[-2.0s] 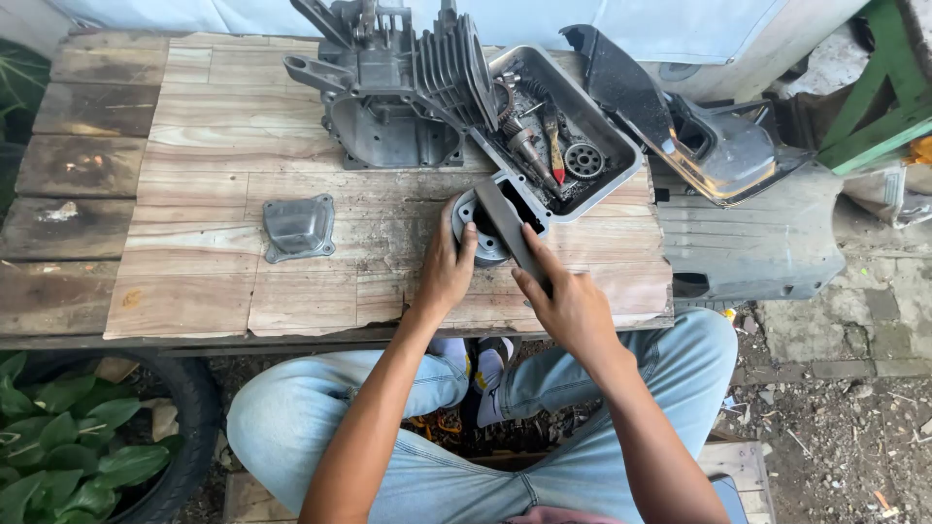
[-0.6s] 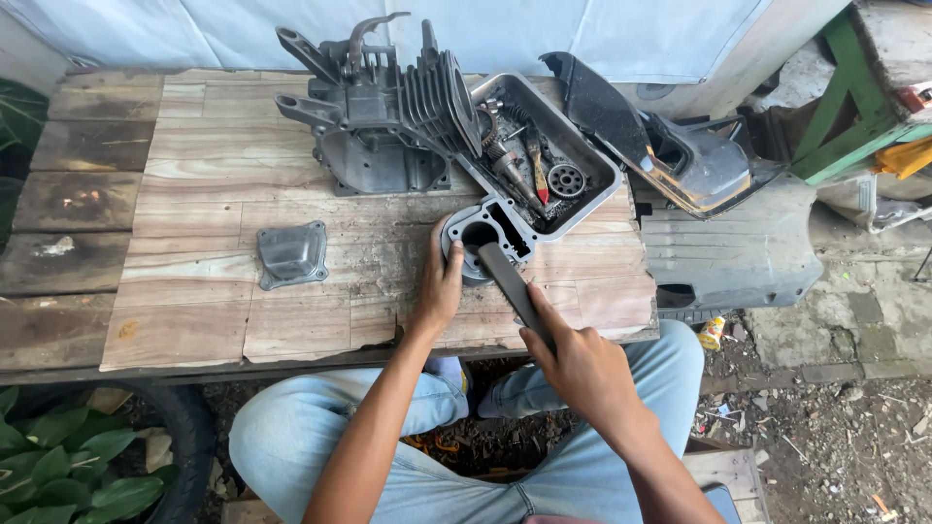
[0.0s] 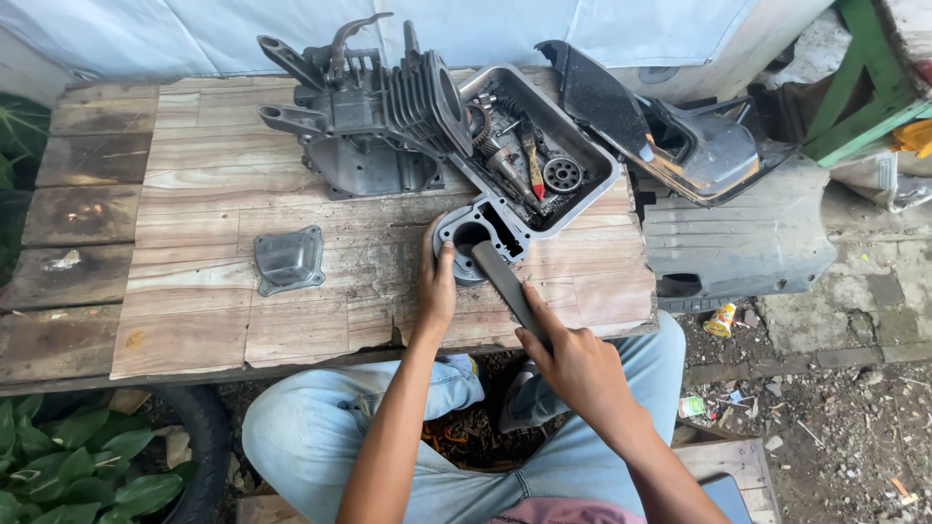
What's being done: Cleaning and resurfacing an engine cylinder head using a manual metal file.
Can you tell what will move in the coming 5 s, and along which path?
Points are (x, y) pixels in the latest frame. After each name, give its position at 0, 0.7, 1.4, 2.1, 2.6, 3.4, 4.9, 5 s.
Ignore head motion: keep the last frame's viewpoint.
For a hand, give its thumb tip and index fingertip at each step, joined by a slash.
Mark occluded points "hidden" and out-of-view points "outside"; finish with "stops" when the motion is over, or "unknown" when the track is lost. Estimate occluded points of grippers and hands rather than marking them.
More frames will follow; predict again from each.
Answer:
flat metal file: (510, 291) (523, 277) (521, 266) (505, 270) (515, 242) (505, 263) (503, 239) (496, 249)
left hand: (452, 245)/(445, 218) (457, 248)/(447, 221) (466, 257)/(443, 235) (466, 262)/(450, 225) (458, 265)/(437, 242) (510, 288)/(441, 248) stops
right hand: (525, 336)/(529, 286) (518, 330)/(539, 270) (526, 317)/(531, 265) (522, 312)/(513, 265) (537, 288)/(529, 241) (529, 303)/(515, 259) (529, 276)/(517, 235) (526, 286)/(510, 244)

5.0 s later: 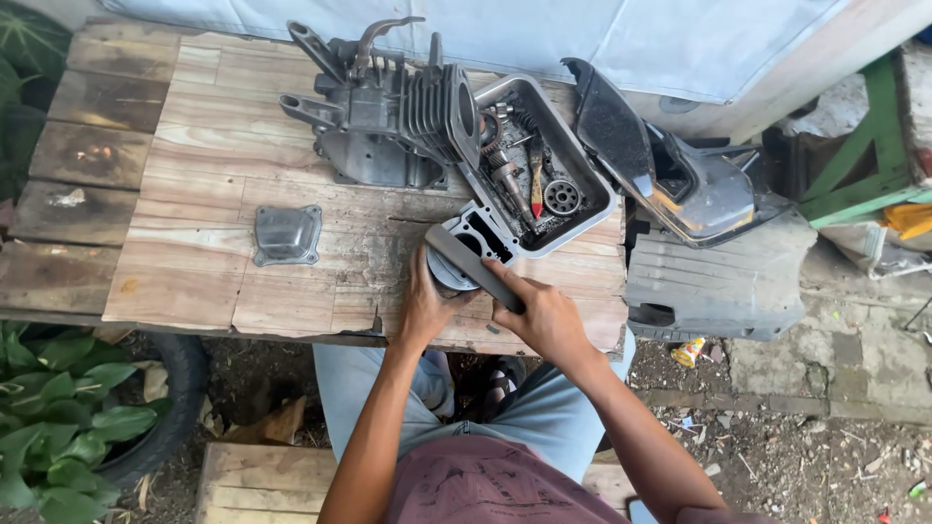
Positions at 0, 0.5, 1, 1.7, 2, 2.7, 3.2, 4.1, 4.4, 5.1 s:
flat metal file: (475, 268) (471, 268) (476, 257) (474, 251) (459, 256) (465, 269) (448, 218) (474, 273) (466, 244) (470, 274)
left hand: (480, 297)/(429, 243) (481, 296)/(429, 243) (480, 298)/(430, 242) (447, 276)/(427, 245) (457, 267)/(434, 241) (456, 258)/(438, 220) (448, 255)/(435, 224) (447, 252)/(431, 217) (440, 246)/(430, 217) (425, 245)/(432, 219)
right hand: (496, 309)/(489, 264) (495, 306)/(484, 264) (492, 296)/(486, 253) (493, 291)/(485, 249) (478, 294)/(472, 256) (473, 307)/(478, 273) (455, 256)/(454, 226) (480, 322)/(485, 278) (471, 293)/(476, 250) (476, 325)/(481, 281)

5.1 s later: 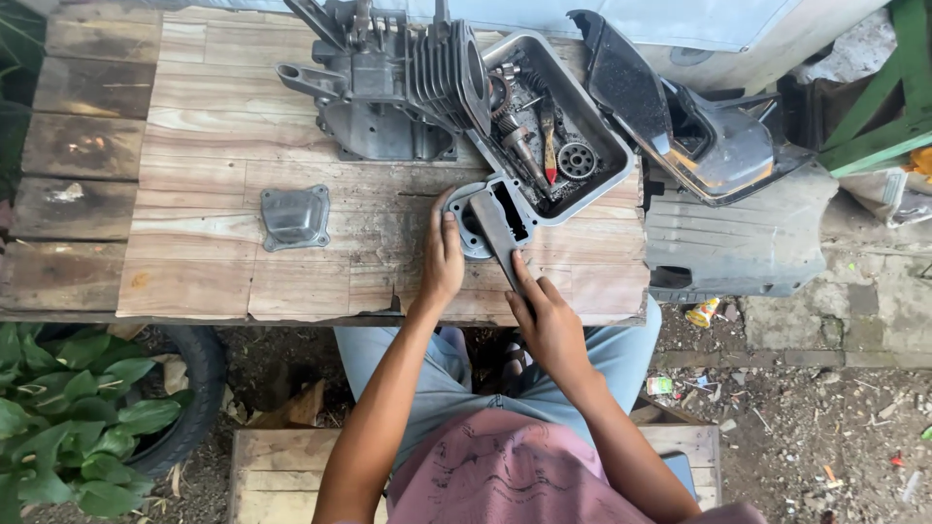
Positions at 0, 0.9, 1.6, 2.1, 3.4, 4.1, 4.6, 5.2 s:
flat metal file: (501, 245) (512, 233) (511, 241) (504, 240) (494, 221) (496, 213) (500, 229) (504, 225)
left hand: (452, 216)/(457, 189) (511, 276)/(459, 211) (469, 263)/(475, 238) (478, 253)/(464, 225) (462, 250)/(466, 231) stops
right hand: (509, 298)/(512, 252) (514, 283)/(519, 240) (514, 293)/(521, 249) (509, 292)/(514, 247) (498, 270)/(504, 228) (505, 265)/(508, 223) (505, 282)/(512, 238) (506, 273)/(512, 233)

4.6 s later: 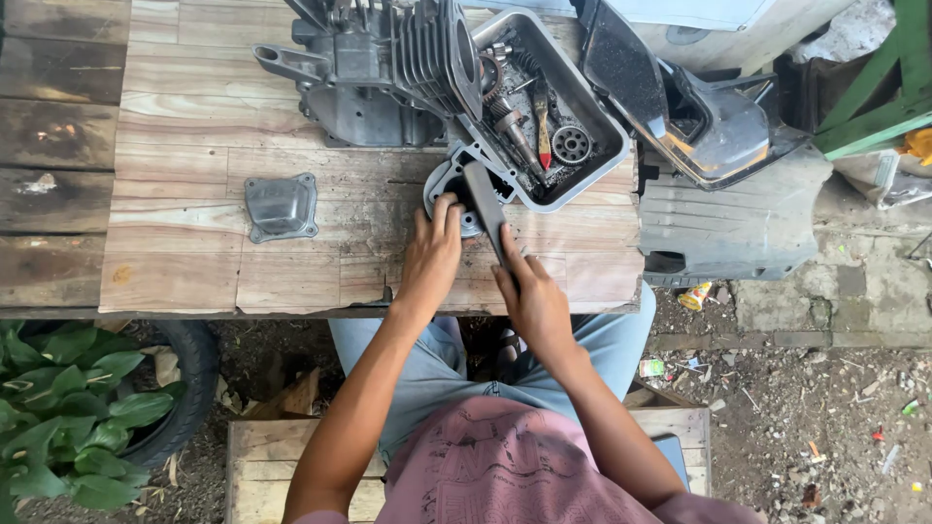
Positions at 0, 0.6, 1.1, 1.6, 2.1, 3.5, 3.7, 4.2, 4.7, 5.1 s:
flat metal file: (491, 217) (495, 213) (497, 246) (490, 210) (486, 179) (479, 213) (502, 193) (495, 198) (485, 216) (494, 208)
left hand: (464, 241)/(458, 218) (458, 242)/(459, 216) (461, 241)/(459, 217) (455, 241)/(458, 216) (466, 241)/(459, 215) (476, 242)/(459, 217) (476, 237)/(461, 216) (480, 238)/(463, 216) stops
right hand: (496, 271)/(503, 226) (498, 262)/(504, 221) (506, 299)/(507, 254) (498, 261)/(502, 215) (491, 229)/(493, 181) (486, 266)/(486, 218) (505, 240)/(509, 194) (498, 248)/(503, 201) (490, 266)/(495, 219) (492, 260)/(500, 214)

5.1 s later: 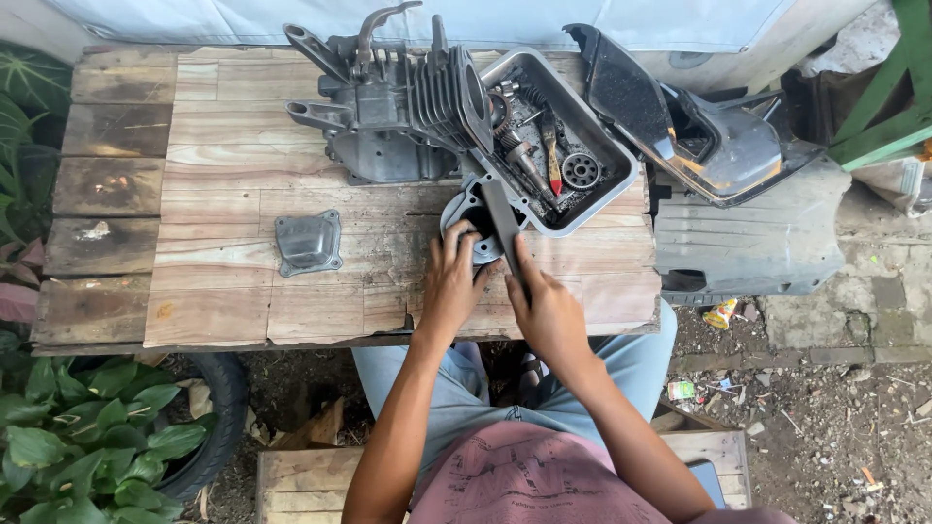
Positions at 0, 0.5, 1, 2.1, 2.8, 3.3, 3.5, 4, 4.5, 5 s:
flat metal file: (507, 233) (506, 238) (528, 217) (522, 240) (513, 209) (519, 230) (506, 212) (504, 214) (513, 242) (516, 257)
right hand: (508, 283)/(514, 239) (510, 288)/(515, 244) (529, 264)/(535, 219) (523, 288)/(529, 244) (515, 254)/(519, 210) (523, 278)/(527, 234) (509, 259)/(512, 215) (510, 260)/(512, 215) (522, 288)/(522, 243) (523, 307)/(524, 262)

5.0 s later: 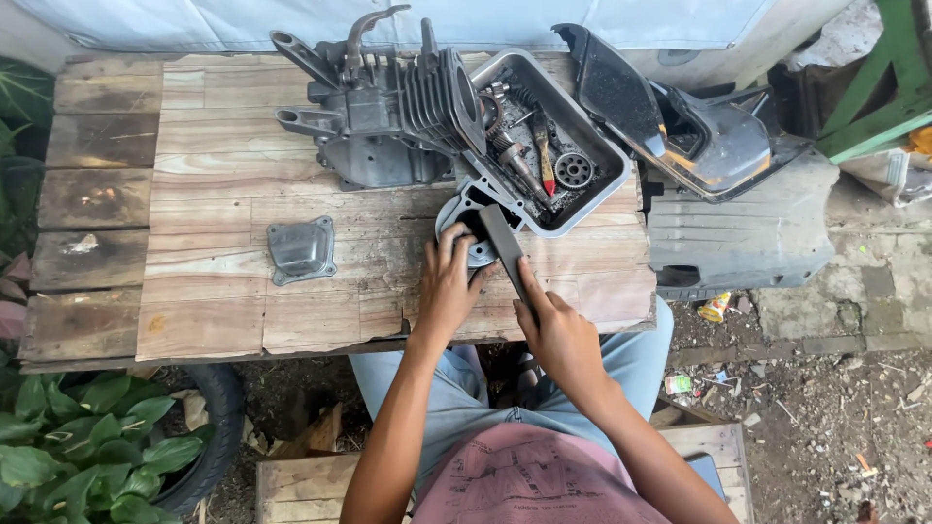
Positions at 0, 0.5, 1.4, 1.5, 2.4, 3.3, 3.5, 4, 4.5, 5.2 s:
flat metal file: (511, 258) (508, 234) (509, 241) (499, 213) (506, 238) (505, 218) (502, 220) (489, 219) (515, 230) (502, 238)
right hand: (519, 307)/(519, 263) (515, 281)/(516, 236) (515, 286)/(515, 242) (507, 259)/(505, 216) (515, 287)/(514, 241) (512, 261)/(512, 215) (512, 261)/(512, 217) (501, 266)/(498, 220) (524, 274)/(521, 231) (510, 285)/(511, 240)

